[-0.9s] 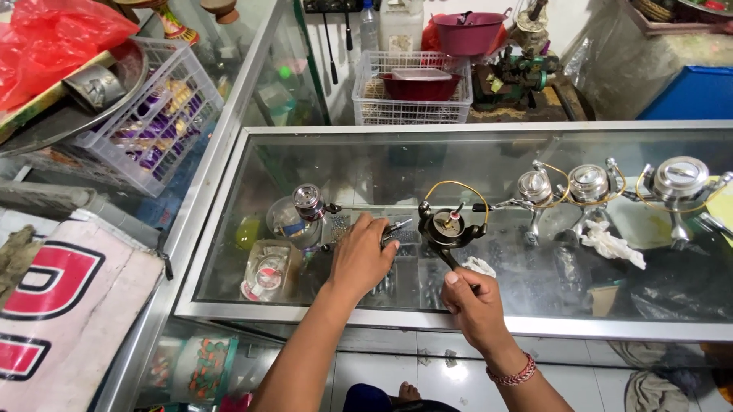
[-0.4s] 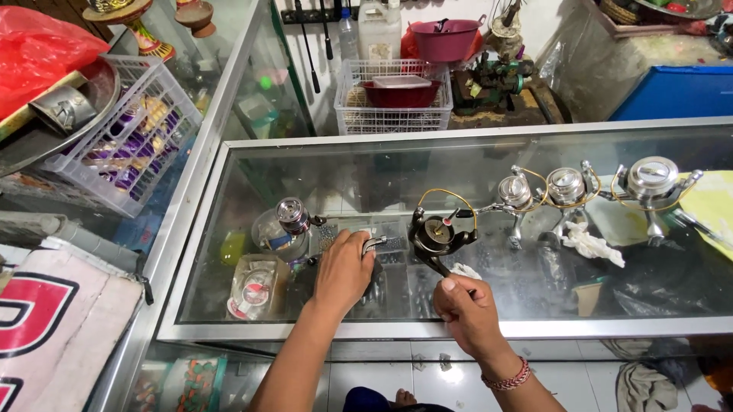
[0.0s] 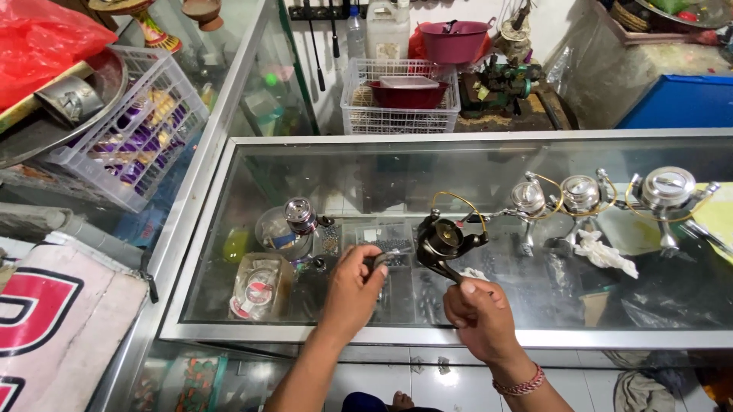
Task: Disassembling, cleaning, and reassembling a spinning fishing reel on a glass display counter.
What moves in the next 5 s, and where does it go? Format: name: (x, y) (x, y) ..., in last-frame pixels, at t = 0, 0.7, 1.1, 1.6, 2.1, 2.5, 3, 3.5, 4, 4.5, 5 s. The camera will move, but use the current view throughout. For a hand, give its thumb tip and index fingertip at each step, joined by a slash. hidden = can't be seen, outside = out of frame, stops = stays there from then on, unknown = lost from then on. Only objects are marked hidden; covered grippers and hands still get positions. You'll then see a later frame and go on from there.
dark spinning reel with gold bail: (442, 241) (438, 244) (440, 245) (438, 249) (436, 248) (433, 246) (436, 247) (426, 254) (428, 258) (405, 265) (293, 261)
metal reel crank handle: (381, 259) (388, 269) (392, 270) (391, 272) (393, 271) (392, 271) (395, 269) (392, 279) (394, 292) hidden hidden
left hand: (382, 269)/(383, 258) (389, 282)/(390, 268) (390, 283)/(390, 273) (390, 284)/(390, 275) (392, 285)/(390, 273) (395, 280)/(393, 272) (402, 275)/(397, 269) (405, 276)/(395, 269) (406, 281)/(401, 276) (417, 310)/(409, 275) (288, 285)/(293, 240)
right hand: (464, 286)/(481, 312) (469, 288)/(483, 312) (474, 287)/(488, 313) (474, 289)/(488, 314) (462, 296)/(480, 322) (438, 302)/(453, 330) (438, 303)/(455, 332) (422, 316)/(452, 335) (425, 323)/(455, 339) (406, 341)/(430, 355) (373, 310)/(367, 285)

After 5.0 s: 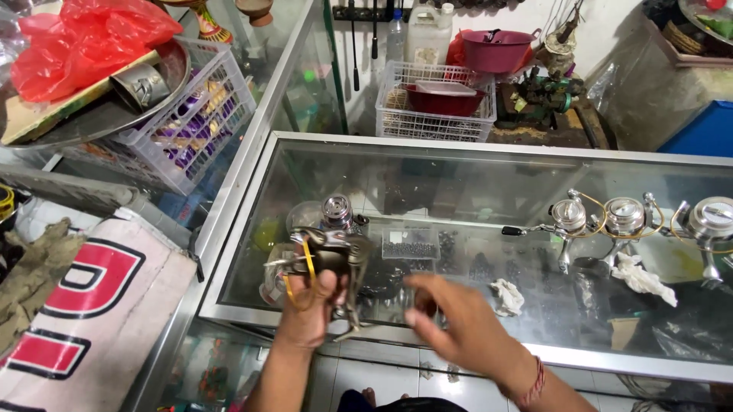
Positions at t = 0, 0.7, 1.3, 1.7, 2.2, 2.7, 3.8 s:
dark spinning reel with gold bail: (334, 256) (313, 242) (353, 242) (367, 242) (382, 251) (388, 261) (403, 260)
small black reel cap: hidden hidden (407, 274) (412, 263) (416, 261) (419, 270) (438, 268)
left hand: (331, 279)/(333, 237) (300, 265)/(317, 222) (344, 262)/(354, 223) (361, 260)/(369, 225) (380, 275)/(385, 233) (393, 288)/(395, 241) (407, 278)/(403, 243)
right hand: (408, 311)/(402, 287) (370, 281)/(355, 269) (410, 274)/(412, 260) (415, 267)/(405, 254) (411, 270)/(418, 257) (419, 281)/(420, 264) (427, 279)/(427, 269)

